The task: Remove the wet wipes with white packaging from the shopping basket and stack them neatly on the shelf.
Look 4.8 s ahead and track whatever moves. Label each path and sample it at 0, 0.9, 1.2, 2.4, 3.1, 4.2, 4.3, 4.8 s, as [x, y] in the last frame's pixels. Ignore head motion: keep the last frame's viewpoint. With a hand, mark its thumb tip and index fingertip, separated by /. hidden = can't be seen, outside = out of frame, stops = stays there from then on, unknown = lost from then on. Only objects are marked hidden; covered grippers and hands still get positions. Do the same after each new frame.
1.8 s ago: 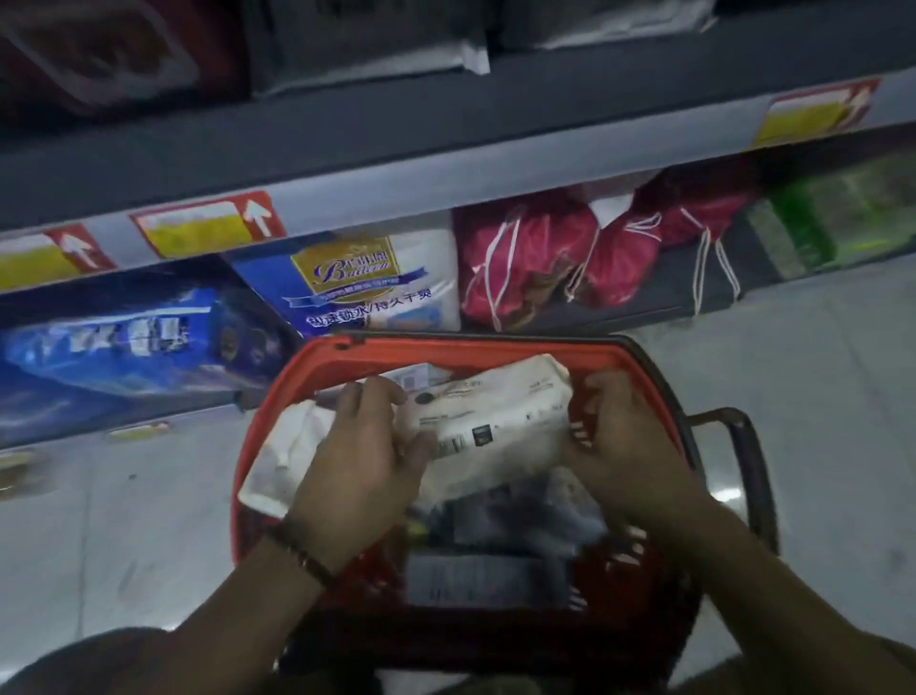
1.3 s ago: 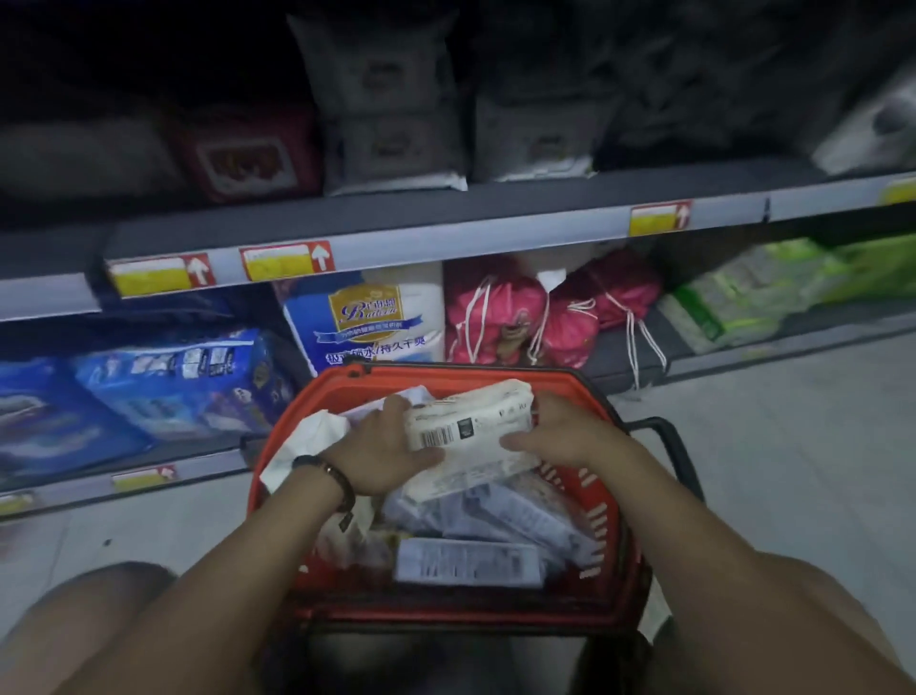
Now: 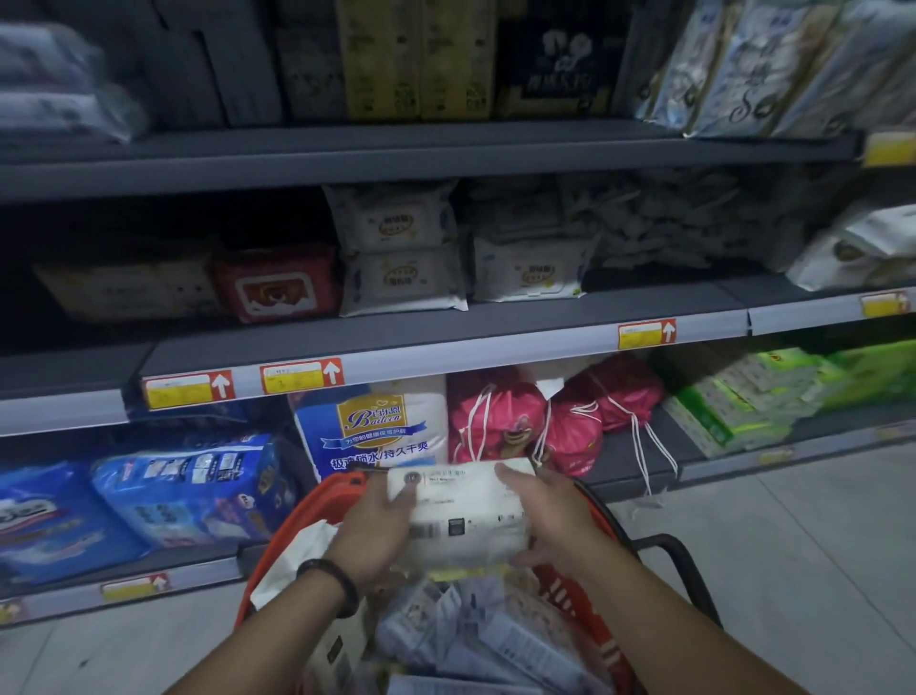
white wet wipes pack: [461, 513] [450, 418] [424, 405] outside outside stops
white wet wipes pack: [303, 580] [303, 580] [303, 580] hidden hidden [325, 591] [328, 589] [357, 640]
left hand: [414, 472]/[412, 480] [383, 396]/[369, 374] [329, 383]/[339, 357] outside outside [344, 586]/[290, 530] [347, 598]/[304, 535] [367, 658]/[380, 596]
right hand: [491, 466]/[503, 480] [496, 419]/[520, 376] [437, 483]/[481, 367] outside outside [401, 615]/[413, 584] [394, 613]/[406, 583] [360, 586]/[390, 606]

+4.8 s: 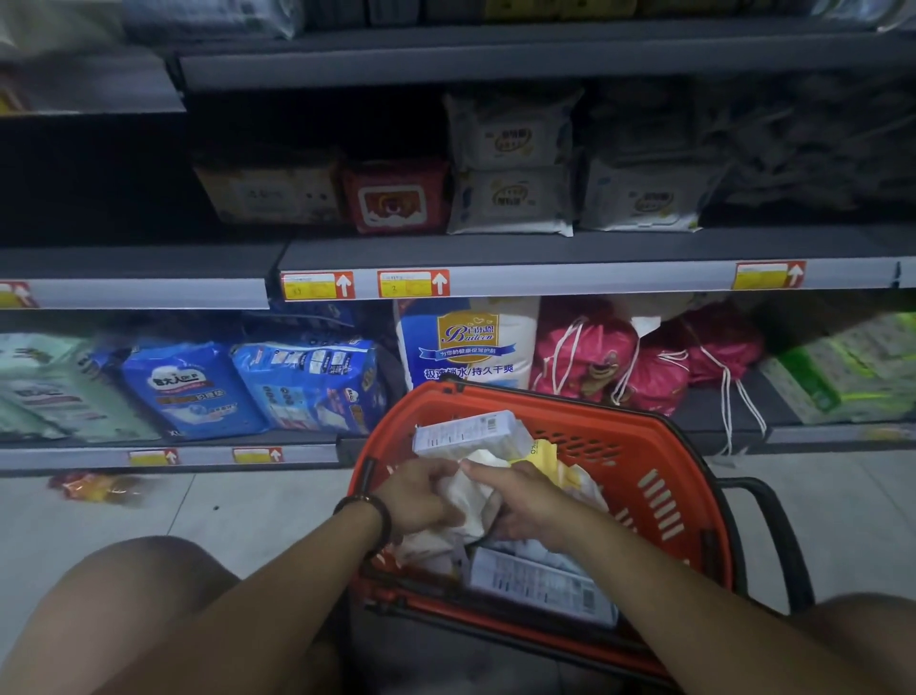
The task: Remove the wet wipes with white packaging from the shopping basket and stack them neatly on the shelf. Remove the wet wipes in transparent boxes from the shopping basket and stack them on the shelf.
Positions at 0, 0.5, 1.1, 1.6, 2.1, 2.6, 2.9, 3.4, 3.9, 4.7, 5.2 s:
white wet wipes pack: [455, 509] [442, 501] [465, 386] [292, 194] outside outside outside outside stops
transparent box of wipes: [492, 523] [492, 523] [492, 523] [492, 523] [492, 523] [492, 523] [492, 523] [492, 523] [492, 523] [563, 444] [500, 438]
transparent box of wipes: hidden hidden hidden hidden hidden hidden hidden hidden [641, 560] [641, 560] [581, 544]
left hand: [461, 525]/[470, 484] [406, 480]/[404, 443] [416, 379]/[418, 364] [255, 287]/[229, 217] outside outside outside [431, 329]/[434, 324] [512, 493]/[509, 464] [568, 433]/[566, 453] [492, 411]/[482, 408]
right hand: [457, 468]/[476, 495] [456, 483]/[487, 454] [512, 403]/[536, 344] [384, 240]/[401, 144] outside outside outside [468, 295]/[461, 299] [586, 534]/[586, 490] [559, 505]/[566, 427] [581, 574]/[579, 515]

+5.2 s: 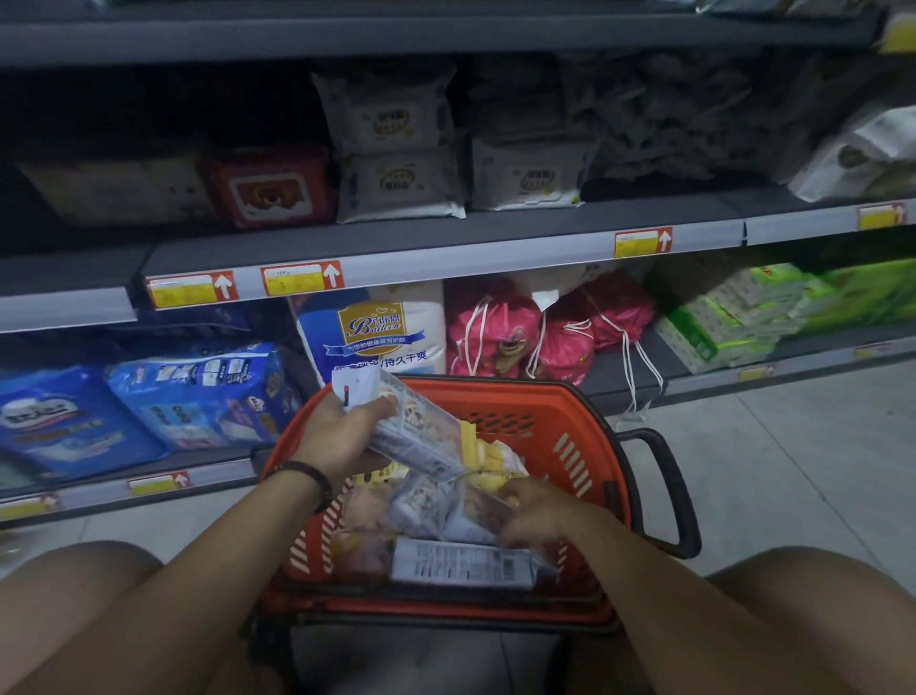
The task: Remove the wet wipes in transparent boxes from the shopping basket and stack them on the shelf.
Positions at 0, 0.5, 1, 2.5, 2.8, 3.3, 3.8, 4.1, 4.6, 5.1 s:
transparent box of wipes: [405, 426] [369, 435] [381, 421] [214, 196] [78, 44] outside outside outside outside outside
transparent box of wipes: [487, 516] [489, 466] [422, 422] outside outside outside outside outside stops
left hand: [396, 401]/[387, 399] [364, 407]/[349, 401] [390, 358]/[405, 381] [72, 122]/[20, 42] outside outside outside outside [262, 296]/[257, 294] [401, 522]/[401, 496]
right hand: [501, 544]/[500, 488] [485, 474]/[500, 447] [414, 415]/[428, 382] [184, 38]/[271, 13] outside outside outside outside [313, 285]/[311, 288] [452, 557]/[478, 536]

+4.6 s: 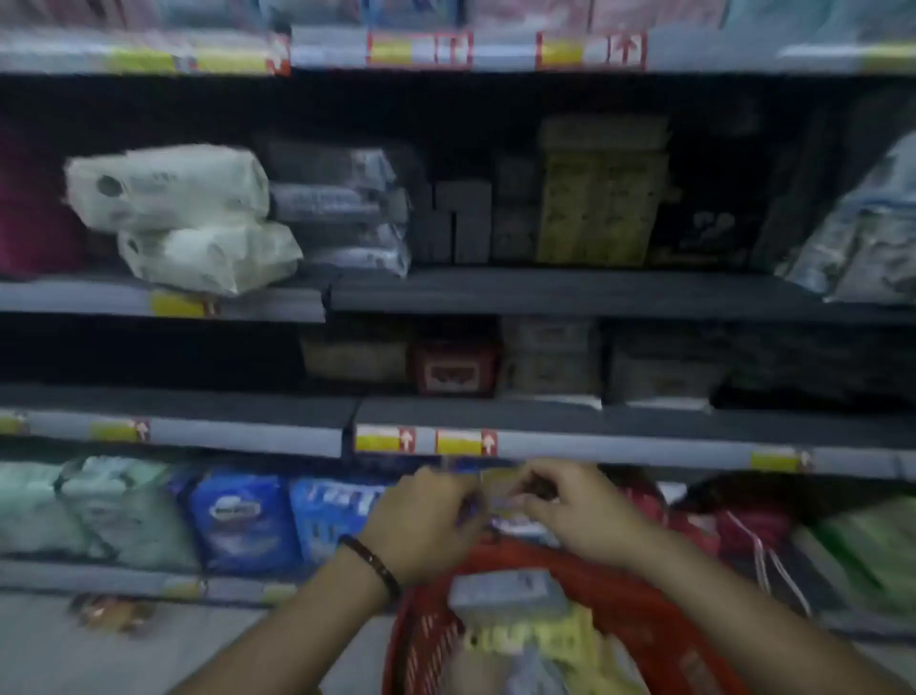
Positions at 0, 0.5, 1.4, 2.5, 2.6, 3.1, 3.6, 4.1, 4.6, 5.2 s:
transparent box of wipes: hidden outside [576, 659] [474, 604] [469, 599] [529, 597] [535, 597] [523, 502] [488, 274] [491, 290]
transparent box of wipes: [532, 674] outside outside outside outside [593, 601] [554, 546] [568, 471] [501, 227] [482, 250]
left hand: [487, 508]/[475, 500] outside [552, 650]/[546, 634] [453, 576]/[436, 566] [451, 570]/[430, 565] [540, 559]/[531, 544] [514, 523]/[495, 520] [560, 525]/[503, 442] [500, 272]/[444, 216] [472, 289]/[468, 254]
right hand: [519, 502]/[519, 505] outside outside/[610, 644] outside outside [584, 636]/[598, 574] [585, 605]/[609, 545] [597, 518]/[621, 490] [530, 238]/[551, 243] [508, 239]/[542, 269]

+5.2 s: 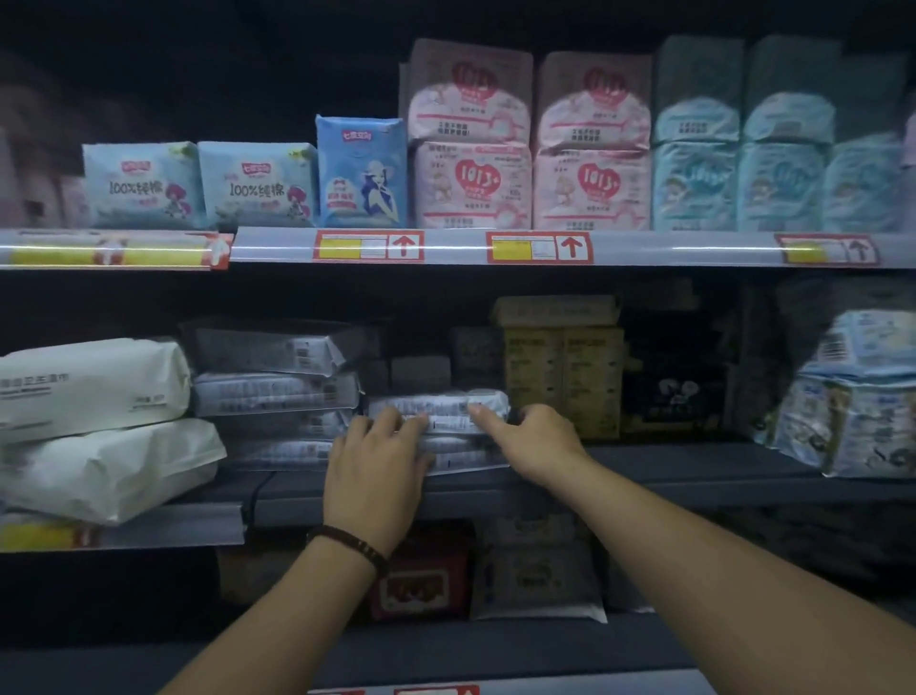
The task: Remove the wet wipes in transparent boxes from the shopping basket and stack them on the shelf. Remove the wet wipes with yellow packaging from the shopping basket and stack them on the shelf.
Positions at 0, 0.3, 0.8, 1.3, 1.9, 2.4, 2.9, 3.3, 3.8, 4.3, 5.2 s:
transparent box of wipes: outside outside outside outside outside outside outside outside [442, 364] [435, 378] hidden
left hand: [427, 459]/[421, 416] [416, 489]/[432, 452] outside outside outside outside outside outside [411, 390]/[372, 376] [392, 429]/[372, 420] outside
right hand: [467, 401]/[508, 429] [513, 464]/[527, 448] outside outside outside outside outside outside/[659, 689] [511, 354]/[519, 324] [508, 415]/[508, 366] outside

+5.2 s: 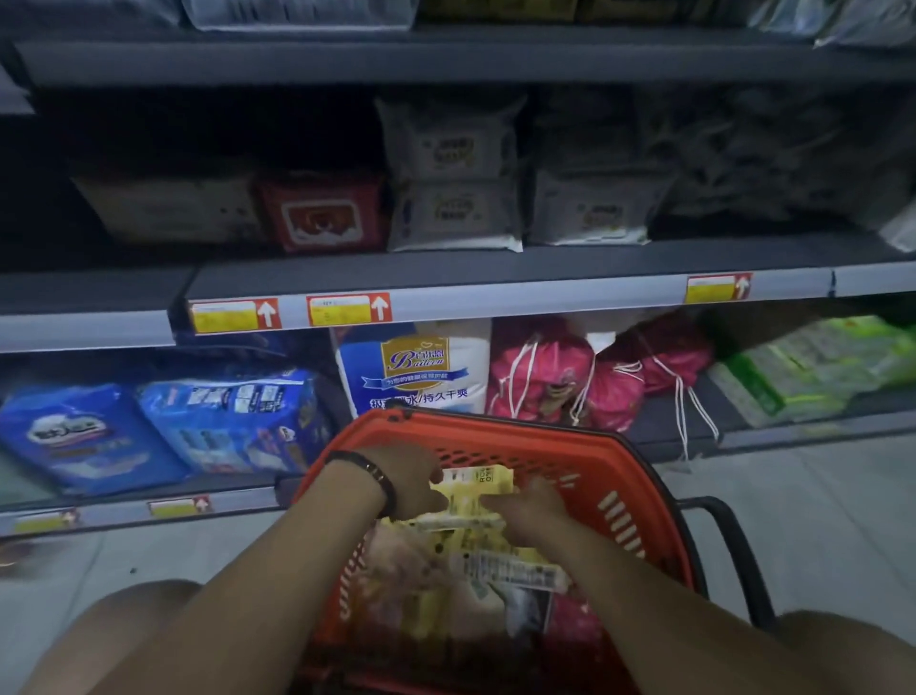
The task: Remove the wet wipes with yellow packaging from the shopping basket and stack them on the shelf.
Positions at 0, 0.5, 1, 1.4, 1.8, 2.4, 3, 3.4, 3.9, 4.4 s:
yellow wet wipes pack: [461, 494] [465, 493] [472, 477] [525, 385] [545, 350] [549, 347] [484, 342] [463, 321] [516, 283] [454, 300]
yellow wet wipes pack: hidden hidden hidden [474, 444] [451, 431] [441, 415] [462, 427] [473, 420] [462, 353] [456, 374]
left hand: [453, 490]/[444, 467] [454, 501]/[442, 478] [433, 478]/[392, 495] [449, 405]/[457, 415] [439, 397]/[408, 376] [439, 356]/[443, 364] [387, 321]/[455, 347] [473, 330]/[468, 336] [472, 343]/[423, 294] [450, 294]/[429, 291]
right hand: [477, 500]/[505, 506] [471, 498]/[489, 490] [513, 483]/[531, 464] [528, 494]/[555, 454] [587, 381]/[593, 373] [625, 324]/[608, 343] [536, 361]/[543, 379] [511, 351]/[516, 375] [552, 321]/[560, 344] [507, 337]/[521, 327]

